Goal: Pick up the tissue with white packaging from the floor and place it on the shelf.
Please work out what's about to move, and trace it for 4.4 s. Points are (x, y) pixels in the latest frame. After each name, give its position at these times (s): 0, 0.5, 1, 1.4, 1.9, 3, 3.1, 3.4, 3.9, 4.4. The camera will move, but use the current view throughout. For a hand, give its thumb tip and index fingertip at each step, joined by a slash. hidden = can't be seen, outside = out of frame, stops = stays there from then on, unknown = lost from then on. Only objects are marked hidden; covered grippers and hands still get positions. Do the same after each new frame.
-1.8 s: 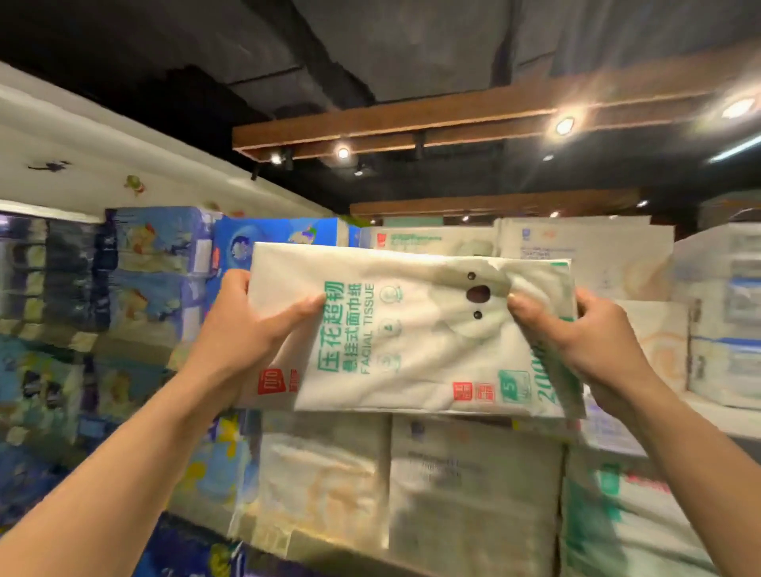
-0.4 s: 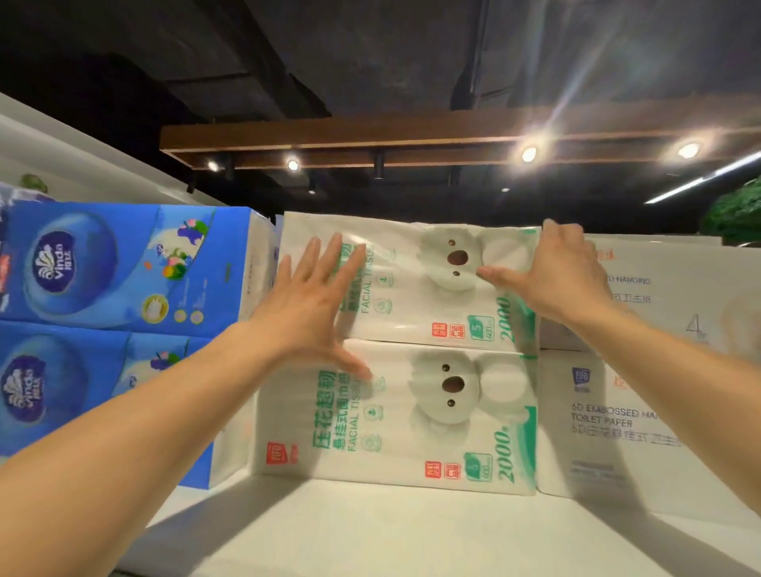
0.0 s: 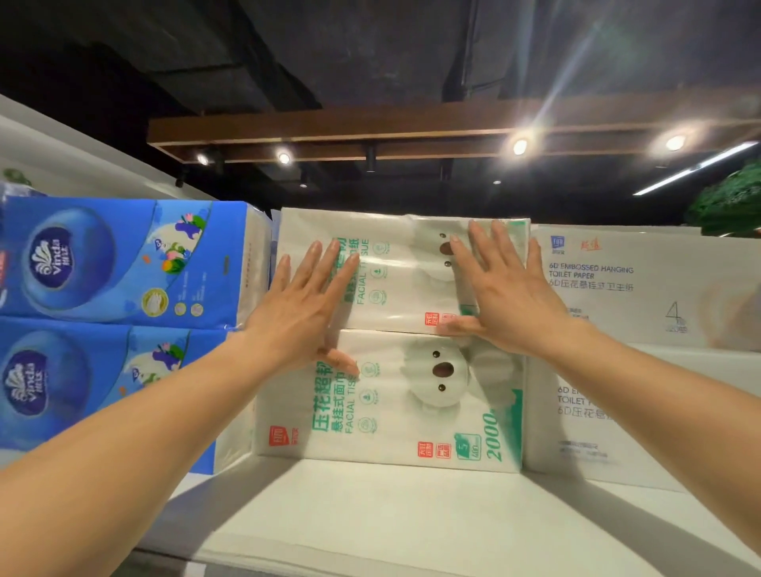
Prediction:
left hand: (364, 369)/(349, 247) (409, 545)/(397, 343) unknown
right hand: (433, 322)/(456, 230) (400, 516)/(467, 356) unknown

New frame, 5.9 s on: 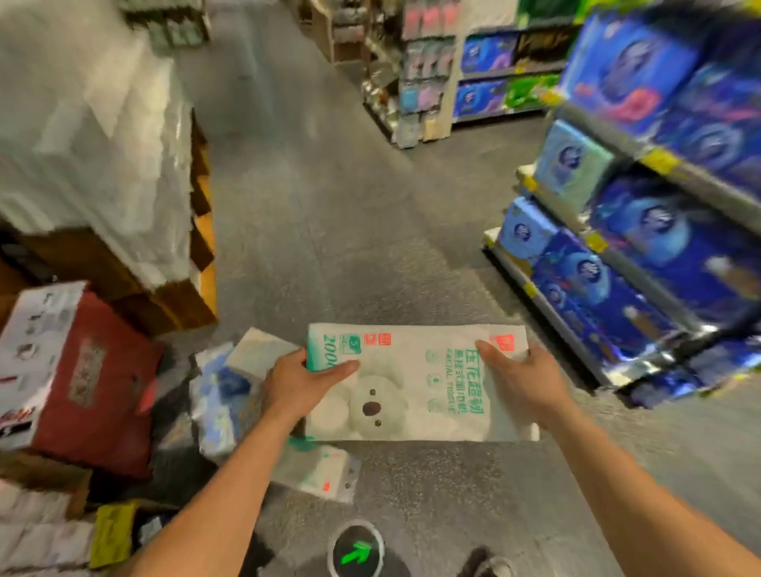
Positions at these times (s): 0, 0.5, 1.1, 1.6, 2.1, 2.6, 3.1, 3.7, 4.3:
white koala facial tissue pack: (419, 382) outside hidden hidden hidden hidden hidden hidden hidden
left hand: (358, 361)/(338, 360) outside unknown
right hand: (482, 340)/(489, 352) outside unknown

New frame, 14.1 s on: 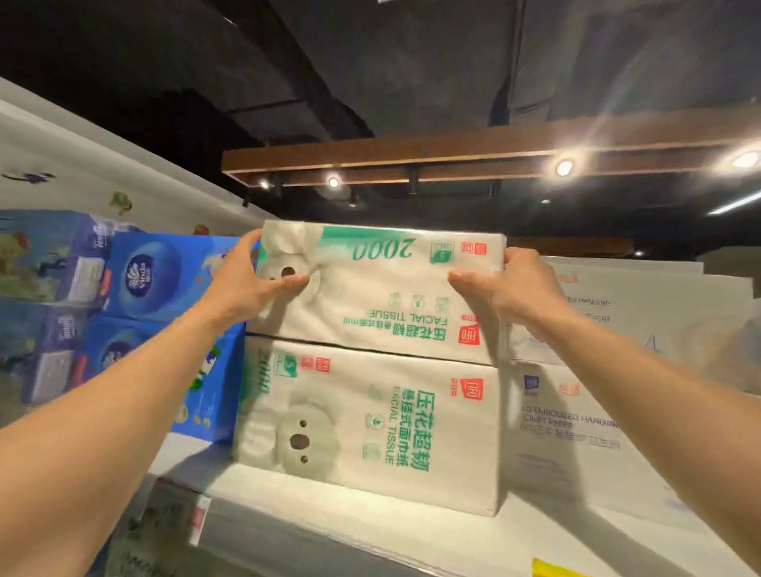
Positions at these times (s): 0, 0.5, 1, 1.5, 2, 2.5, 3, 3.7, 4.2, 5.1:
white koala facial tissue pack with green stripe: (378, 292) (352, 289) stops
left hand: (307, 281)/(275, 235) (319, 324)/(294, 248) unknown
right hand: (448, 271)/(468, 263) (455, 323)/(508, 264) unknown

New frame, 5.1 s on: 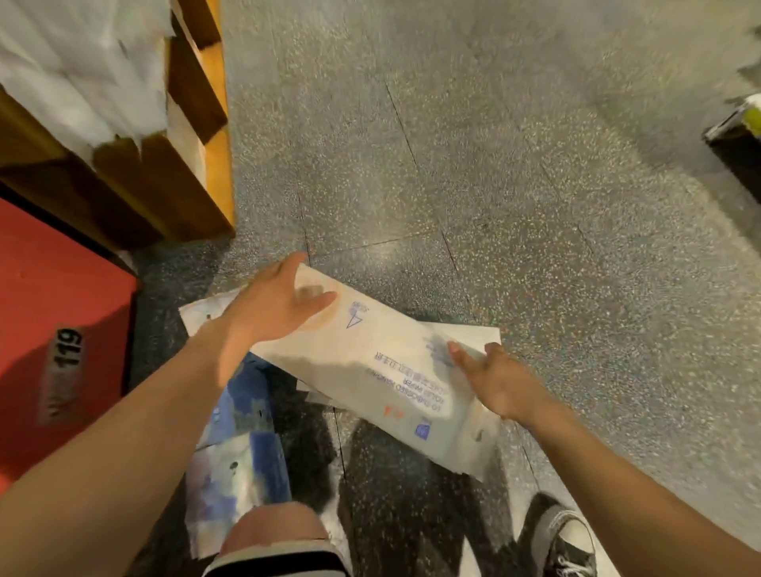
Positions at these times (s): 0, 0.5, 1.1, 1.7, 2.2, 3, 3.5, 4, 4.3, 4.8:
left hand: (332, 292)/(304, 252) (332, 299)/(299, 280) unknown
right hand: (449, 341)/(487, 347) (421, 335)/(447, 357) unknown

